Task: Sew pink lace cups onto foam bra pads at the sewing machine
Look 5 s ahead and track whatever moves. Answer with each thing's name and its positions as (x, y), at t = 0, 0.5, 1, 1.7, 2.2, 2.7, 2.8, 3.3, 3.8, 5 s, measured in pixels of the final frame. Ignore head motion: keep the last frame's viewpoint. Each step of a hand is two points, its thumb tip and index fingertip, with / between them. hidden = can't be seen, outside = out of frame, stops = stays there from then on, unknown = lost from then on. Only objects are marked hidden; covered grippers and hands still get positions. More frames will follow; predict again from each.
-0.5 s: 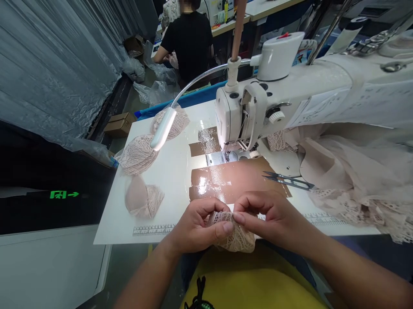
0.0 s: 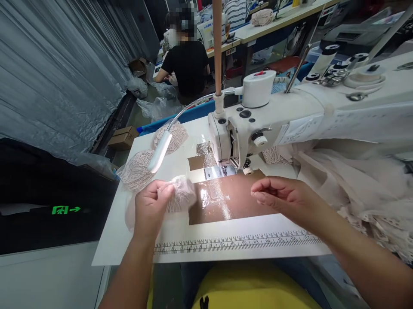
pink lace bra cup with foam pad: (179, 194) (205, 187) (211, 193) (208, 183) (207, 179) (187, 189) (181, 199) stops
pink lace bra cup with foam pad: (131, 215) (131, 215) (131, 215) (131, 215) (131, 215) (131, 215) (131, 215) (123, 237) (185, 238) hidden
left hand: (175, 185)/(173, 193) (234, 197)/(230, 199) (226, 188)/(231, 182) (225, 184)/(226, 179) (220, 181)/(223, 170) (209, 188)/(201, 172) (187, 193)/(182, 178) (123, 234)/(126, 233) (191, 228)/(187, 232) (193, 209)/(190, 195)
right hand: (253, 194)/(253, 197) (238, 189)/(233, 194) (238, 186)/(230, 185) (240, 181)/(229, 179) (240, 182)/(228, 180) (237, 184)/(228, 180) (236, 184)/(227, 181) (225, 201)/(218, 194) (215, 218)/(213, 216) unknown

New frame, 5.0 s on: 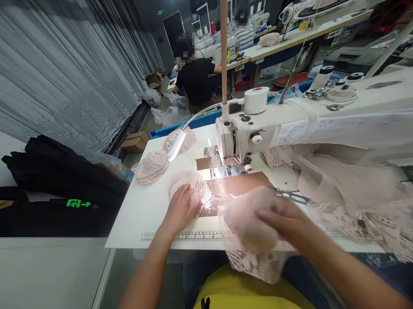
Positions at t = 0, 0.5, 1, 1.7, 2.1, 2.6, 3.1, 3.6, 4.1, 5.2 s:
pink lace bra cup with foam pad: (187, 191) (155, 208) stops
pink lace bra cup with foam pad: hidden (218, 233) (225, 232) (226, 220) (225, 216) (225, 216) (225, 242) (222, 235) (227, 233) (180, 186)
left hand: (199, 201)/(196, 190) (211, 258)/(213, 213) (204, 231)/(227, 221) (215, 232)/(220, 229) (208, 216)/(211, 203) (233, 239)/(235, 222) (222, 241)/(221, 221) (220, 222)/(220, 222) (221, 215)/(222, 219) (173, 173)/(172, 180)

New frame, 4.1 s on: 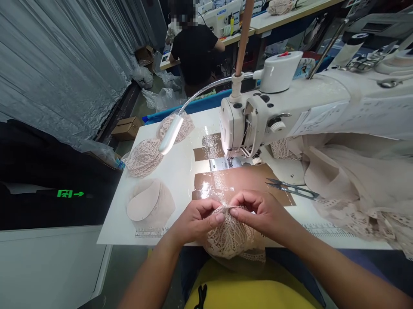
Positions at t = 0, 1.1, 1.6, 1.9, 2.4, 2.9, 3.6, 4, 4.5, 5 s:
pink lace bra cup with foam pad: (229, 232) (177, 180) (210, 177) (211, 174) (211, 172) (209, 169) (218, 198) (217, 197) (222, 197) (225, 202)
left hand: (224, 216)/(225, 219) (168, 167)/(166, 175) (235, 187)/(232, 190) (234, 178)/(236, 181) (230, 172)/(234, 170) (224, 169)/(230, 163) (216, 173)/(220, 165) (224, 173)/(209, 171) (218, 178)/(220, 176) (230, 182)/(234, 172)
right hand: (231, 209)/(233, 215) (264, 180)/(261, 183) (245, 180)/(236, 184) (245, 181)/(237, 182) (246, 177)/(233, 172) (247, 176)/(235, 174) unknown

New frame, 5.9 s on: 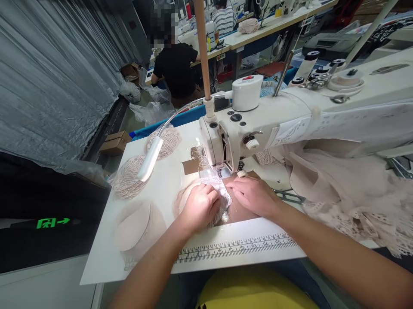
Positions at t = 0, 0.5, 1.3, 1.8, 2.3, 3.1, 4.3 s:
pink lace bra cup with foam pad: (203, 203) (202, 203) (201, 200) (201, 202) (203, 201) (196, 183) (203, 200)
left hand: (219, 200)/(219, 201) (211, 197)/(213, 201) (226, 209)/(231, 202) (217, 202)/(226, 194) (210, 199)/(222, 187) (212, 188)/(220, 182) (212, 188)/(212, 184)
right hand: (236, 187)/(228, 190) (239, 207)/(231, 209) (245, 210)/(233, 209) (246, 205)/(234, 206) (245, 204)/(234, 206) (234, 189)/(226, 190) (231, 185)/(222, 184)

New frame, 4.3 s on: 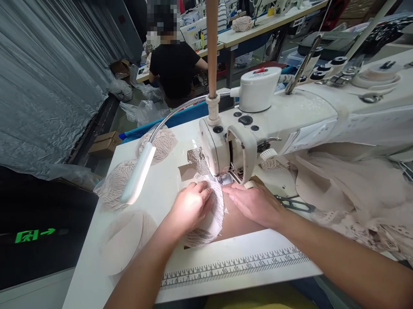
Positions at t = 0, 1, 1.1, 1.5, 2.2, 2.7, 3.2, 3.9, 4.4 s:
pink lace bra cup with foam pad: (203, 210) (205, 214) (205, 214) (206, 213) (203, 205) (201, 196) (198, 190) (196, 187) (196, 187)
left hand: (212, 197)/(212, 191) (218, 197)/(221, 187) (218, 197)/(221, 187) (219, 196)/(220, 187) (216, 199)/(222, 188) (214, 196)/(221, 187) (215, 194)/(220, 185) (217, 203)/(224, 194) (220, 205)/(223, 192)

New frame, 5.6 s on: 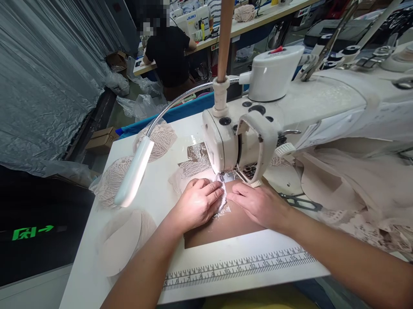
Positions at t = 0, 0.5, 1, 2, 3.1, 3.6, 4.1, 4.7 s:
pink lace bra cup with foam pad: (125, 241) (125, 241) (125, 241) (125, 241) (125, 241) (125, 241) (130, 252) (226, 223)
pink lace bra cup with foam pad: (197, 187) (195, 186) (193, 185) (192, 184) (185, 178) (175, 181) stops
left hand: (221, 201)/(226, 190) (219, 199)/(222, 190) (220, 196)/(221, 198) (221, 200)/(224, 192) (205, 184)/(210, 175) (190, 186)/(190, 170) (121, 247)/(118, 244) (208, 198)/(207, 200)
right hand: (241, 197)/(231, 200) (239, 191)/(228, 189) (231, 191)/(225, 191) (235, 194)/(225, 194) (237, 191)/(224, 190) unknown

